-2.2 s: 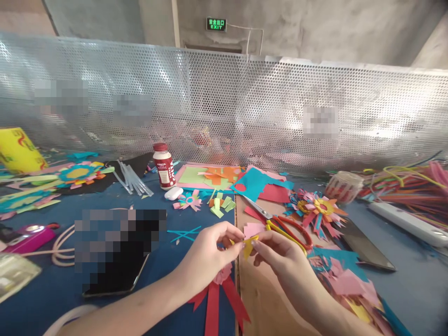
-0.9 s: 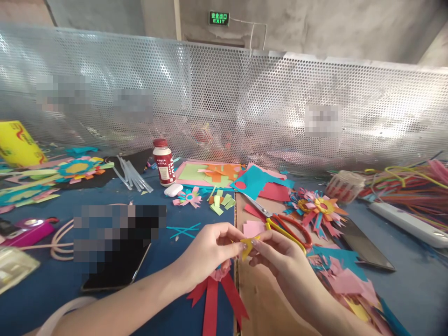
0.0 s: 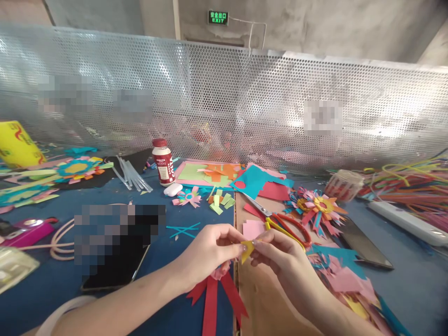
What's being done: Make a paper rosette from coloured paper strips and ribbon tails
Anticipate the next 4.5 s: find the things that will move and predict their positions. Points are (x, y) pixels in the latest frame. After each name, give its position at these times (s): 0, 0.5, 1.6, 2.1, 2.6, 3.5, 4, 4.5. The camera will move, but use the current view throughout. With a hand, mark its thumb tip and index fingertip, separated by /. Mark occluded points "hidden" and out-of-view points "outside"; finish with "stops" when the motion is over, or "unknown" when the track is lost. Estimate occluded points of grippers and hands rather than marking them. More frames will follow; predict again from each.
folded yellow paper piece: (247, 248) (247, 246) (246, 247) (248, 245) (248, 246) (253, 259) (259, 283) (254, 248)
left hand: (248, 245)/(247, 248) (247, 246)/(247, 246) (246, 245)/(245, 246) (246, 246)/(242, 250) (245, 244)/(242, 249) (249, 254)/(254, 247) (250, 266)/(259, 275) (246, 246)/(247, 252)
right hand: (256, 240)/(258, 253) (249, 247)/(247, 252) (250, 242)/(248, 255) (244, 251)/(243, 271) (239, 263)/(242, 272) (252, 247)/(251, 256) (253, 267)/(253, 280) (258, 248)/(249, 256)

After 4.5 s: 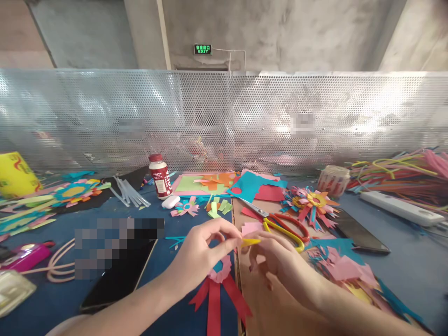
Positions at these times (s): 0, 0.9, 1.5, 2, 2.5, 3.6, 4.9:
folded yellow paper piece: (250, 243) (247, 248) (247, 249) (247, 254) (248, 249) (250, 249) (253, 273)
left hand: (242, 240)/(244, 246) (244, 245)/(242, 247) (244, 245)/(242, 248) (245, 250)/(243, 252) (242, 246)/(241, 248) (255, 259)/(254, 268) (252, 258)/(255, 263)
right hand: (253, 243)/(246, 252) (248, 244)/(246, 255) (248, 244)/(244, 254) (248, 246)/(252, 261) (242, 248)/(250, 269) (251, 248)/(259, 260) (261, 263)/(268, 273)

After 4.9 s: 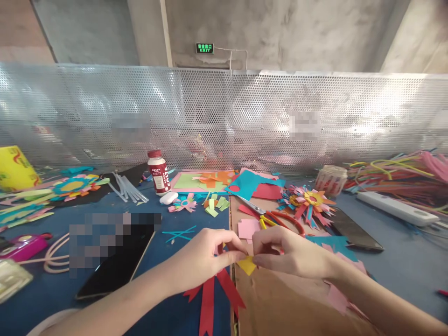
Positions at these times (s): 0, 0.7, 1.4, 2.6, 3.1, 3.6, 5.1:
folded yellow paper piece: (247, 265) (235, 227) (251, 238) (229, 190) (227, 181) (230, 186) (232, 186)
scissors with red and yellow handles: (265, 217) (265, 217) (240, 212) (283, 201) (259, 226) (258, 230) (259, 232)
left hand: (246, 251)/(249, 257) (236, 230)/(232, 230) (251, 241)/(246, 242) (233, 195)/(230, 198) (232, 185)/(231, 186) (234, 190)/(232, 190) (237, 192)/(234, 191)
right hand: (255, 256)/(261, 266) (270, 221)/(281, 225) (257, 230)/(246, 212) (274, 211)/(278, 196) (253, 247)/(245, 231) (249, 254)/(242, 235) (251, 255)/(245, 241)

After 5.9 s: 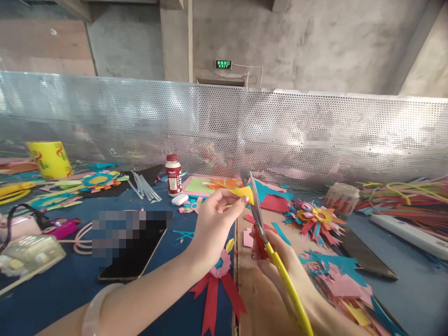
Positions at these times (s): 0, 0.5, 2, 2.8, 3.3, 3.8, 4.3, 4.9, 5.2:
right hand: (259, 261)/(252, 249) (259, 260)/(258, 255) (259, 261)/(259, 258) (262, 262)/(260, 258) (263, 262)/(261, 259) (263, 263)/(262, 259) (262, 262)/(262, 260) (259, 260)/(261, 258) (258, 259)/(258, 256)

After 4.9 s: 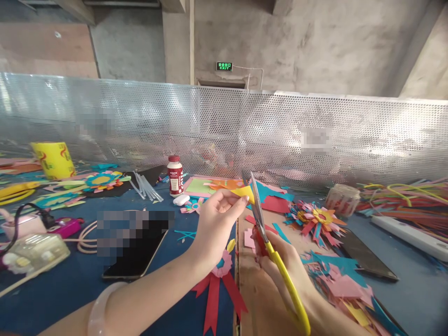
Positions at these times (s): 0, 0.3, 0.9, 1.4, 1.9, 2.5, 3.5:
folded yellow paper piece: (244, 192) (244, 191) (243, 191) (242, 191) (242, 191) (242, 194) (263, 240)
scissors with red and yellow handles: (266, 239) (265, 238) (265, 238) (265, 238) (266, 238) (289, 230) (291, 245)
left hand: (249, 200)/(246, 198) (248, 199)/(246, 199) (248, 198)/(246, 198) (248, 199)/(246, 199) (248, 198)/(246, 197) (247, 197)/(245, 196) (266, 237)/(264, 236)
right hand: (260, 259)/(262, 258) (260, 259)/(260, 256) (261, 257)/(260, 255) (260, 257)/(261, 258) (261, 257)/(262, 258) (271, 234)/(268, 240) (268, 238)/(272, 240)

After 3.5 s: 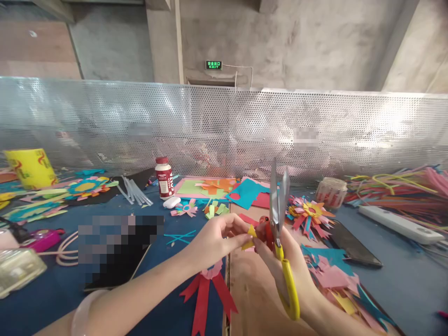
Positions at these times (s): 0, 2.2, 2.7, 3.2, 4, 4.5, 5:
folded yellow paper piece: (250, 238) (248, 180) (247, 181) (249, 181) (250, 181) (252, 181) (232, 183)
scissors with red and yellow handles: (277, 241) hidden hidden (263, 236) (263, 237) (264, 237) (293, 211)
left hand: (252, 235)/(251, 234) (248, 182)/(251, 188) (249, 184)/(249, 190) (250, 184)/(250, 190) (250, 184)/(251, 190) (253, 184)/(254, 189) (234, 184)/(231, 188)

